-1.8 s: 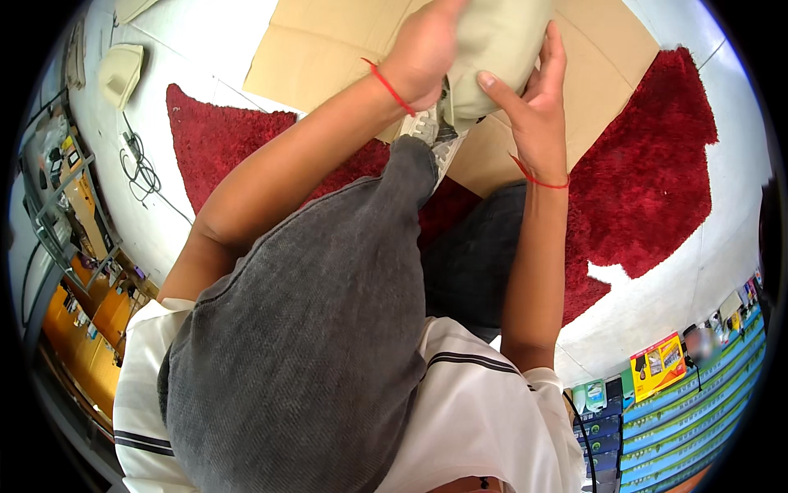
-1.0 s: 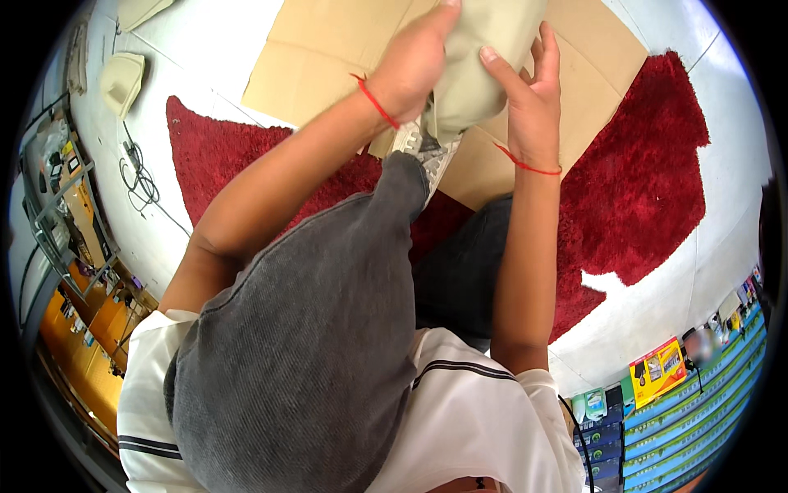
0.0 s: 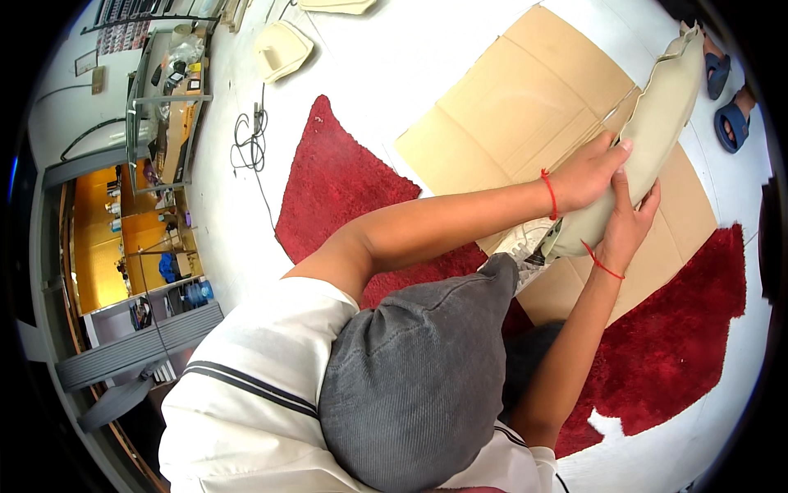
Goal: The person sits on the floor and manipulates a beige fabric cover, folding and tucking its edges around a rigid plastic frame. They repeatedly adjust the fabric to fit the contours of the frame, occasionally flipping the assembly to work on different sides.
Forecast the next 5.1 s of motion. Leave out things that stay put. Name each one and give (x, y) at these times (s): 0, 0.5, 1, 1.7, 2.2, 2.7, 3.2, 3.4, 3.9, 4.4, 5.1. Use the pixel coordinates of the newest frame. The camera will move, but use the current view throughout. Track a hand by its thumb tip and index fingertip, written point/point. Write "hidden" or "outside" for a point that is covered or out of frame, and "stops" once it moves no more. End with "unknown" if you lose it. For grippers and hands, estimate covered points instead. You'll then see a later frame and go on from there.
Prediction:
beige fabric-covered panel: (643, 142) (622, 177) (626, 179) (631, 191) (631, 197) (622, 204) (621, 208) (621, 206) (630, 183) (633, 191) (649, 177)
left hand: (627, 141)/(629, 145) (604, 135)/(622, 149) (617, 144)/(629, 157) (632, 150)/(643, 154) (645, 172)/(634, 159) (642, 182)/(631, 148) (644, 187)/(632, 149) (640, 180)/(637, 154) (633, 143)/(647, 113) (635, 154)/(642, 127) (650, 189)/(645, 122)
right hand: (622, 164)/(643, 165) (616, 165)/(646, 157) (631, 152)/(639, 152) (653, 144)/(677, 135) (650, 170)/(653, 170) (637, 164)/(636, 169) (633, 161)/(637, 168) (641, 164)/(641, 170) (652, 157)/(695, 141) (644, 151)/(699, 135) (665, 125)/(716, 129)

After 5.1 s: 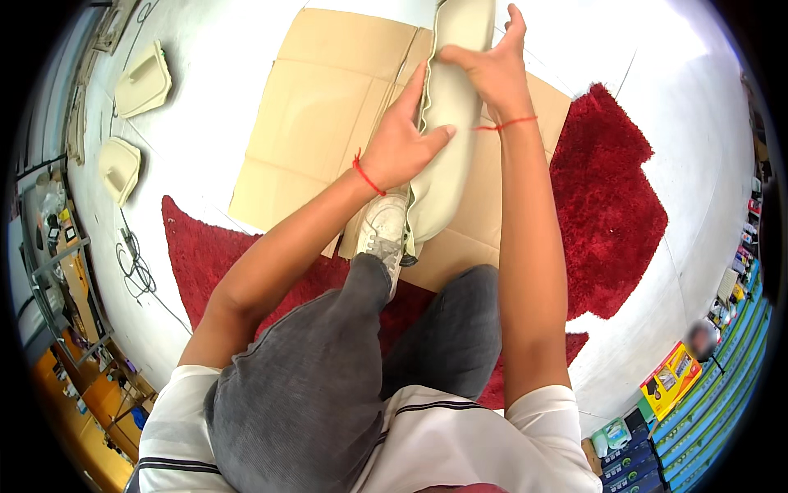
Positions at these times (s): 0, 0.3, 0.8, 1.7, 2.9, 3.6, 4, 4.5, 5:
beige fabric-covered panel: (452, 108) (447, 103) (450, 97) (442, 94) (421, 167) (418, 181) (426, 179) (424, 173) (427, 168)
left hand: (454, 120)/(422, 61) (447, 126)/(418, 64) (446, 128)/(418, 66) (440, 126)/(410, 63) (396, 88)/(409, 62) (403, 86)/(415, 60) (404, 116)/(417, 84) (402, 176)/(399, 125) (413, 178)/(401, 111)
right hand: (442, 50)/(512, 17) (440, 15)/(503, 4) outside outside (410, 129)/(454, 82) (408, 138)/(450, 95) (420, 165)/(469, 106) (418, 155)/(467, 97) (424, 157)/(465, 102)

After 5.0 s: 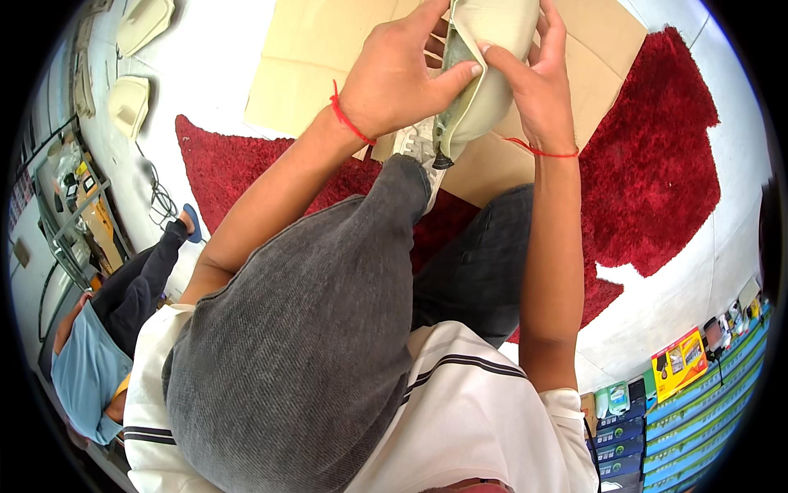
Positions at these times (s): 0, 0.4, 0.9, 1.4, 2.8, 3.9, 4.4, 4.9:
beige fabric-covered panel: (489, 55) (490, 55) (510, 55) (490, 52) (497, 53) (500, 51) (503, 64) (483, 61)
left hand: (471, 64)/outside (455, 31)/outside (486, 47)/outside (458, 25)/outside (467, 37)/outside (471, 35)/outside (469, 52)/outside (447, 66)/outside
right hand: (486, 41)/outside (481, 12)/outside (506, 9)/outside (491, 13)/outside (483, 3)/outside outside (509, 44)/outside (472, 56)/(534, 8)

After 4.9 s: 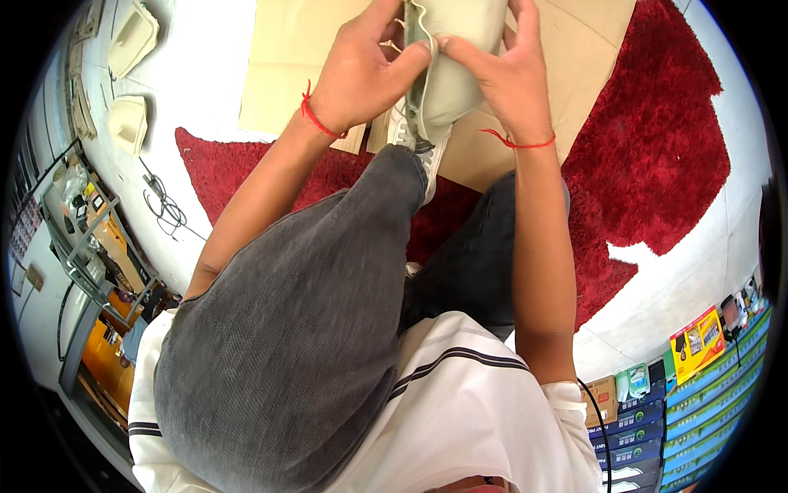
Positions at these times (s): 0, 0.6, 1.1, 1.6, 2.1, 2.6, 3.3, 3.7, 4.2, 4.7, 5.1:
beige fabric-covered panel: (458, 43) (454, 49) (470, 53) (469, 60) (465, 61) (463, 64) (473, 55) (448, 42) (449, 20) (461, 2) (455, 22)
left hand: (420, 54)/outside (416, 52)/outside (424, 55)/outside (424, 61)/outside (426, 61)/outside (429, 75)/outside (429, 54)/outside (404, 56)/outside (400, 59)/outside (405, 51)/outside (410, 53)/outside
right hand: (444, 40)/outside (434, 27)/outside (448, 18)/outside (452, 48)/outside (453, 70)/outside (451, 75)/outside (453, 48)/outside (435, 31)/outside (424, 34)/outside unknown

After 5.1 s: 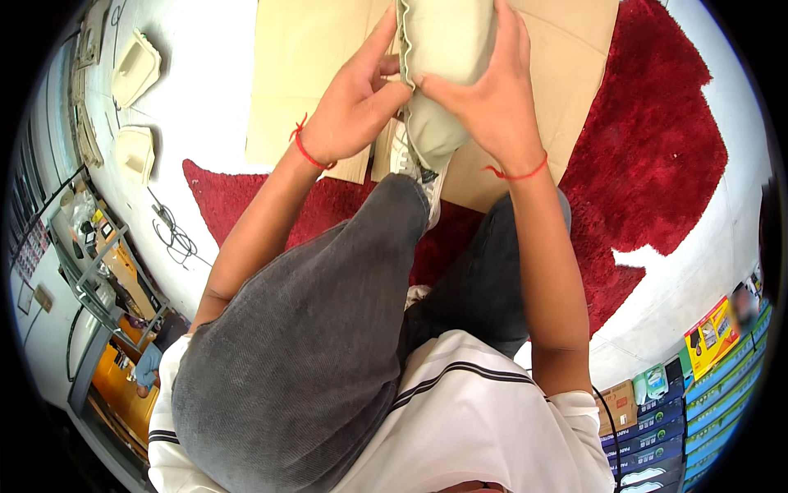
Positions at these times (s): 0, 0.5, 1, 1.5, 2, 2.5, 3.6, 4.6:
beige fabric-covered panel: (446, 49) (417, 9) (409, 28) (436, 79) (439, 91) (431, 111) (488, 86) (429, 66)
left hand: (405, 84)/(396, 8) (400, 98)/(417, 58) (399, 104)/(411, 66) (418, 118)/(428, 95) (425, 121)/(428, 63) (412, 124)/(414, 71) (483, 222)/(506, 200) (514, 106)/(561, 76)
right hand: (434, 80)/(510, 4) (398, 29)/outside outside (437, 115)/(480, 33) (434, 118)/(481, 34) (430, 128)/(471, 40) (611, 154)/(578, 129) (573, 110)/(568, 111)

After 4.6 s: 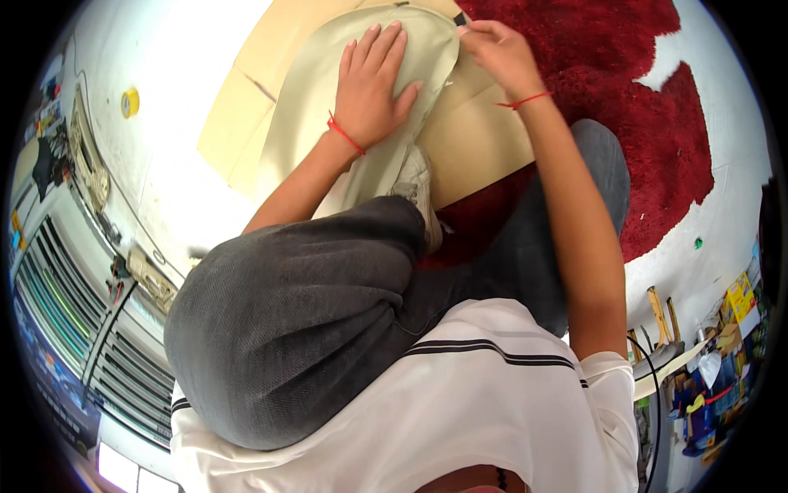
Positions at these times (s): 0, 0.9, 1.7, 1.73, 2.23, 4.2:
beige fabric-covered panel: (339, 136) (365, 95) (363, 102) (364, 98) (374, 87) (379, 88)
left hand: (415, 87)/(400, 31) (432, 37)/(433, 21) (428, 40)/(433, 15) (427, 38)/(436, 13) (422, 27)/(430, 16) (418, 37)/(435, 31)
right hand: (458, 28)/(464, 30) (452, 42)/(456, 46) (450, 41)/(454, 43) (449, 41)/(453, 42) (430, 63)/(433, 57) unknown

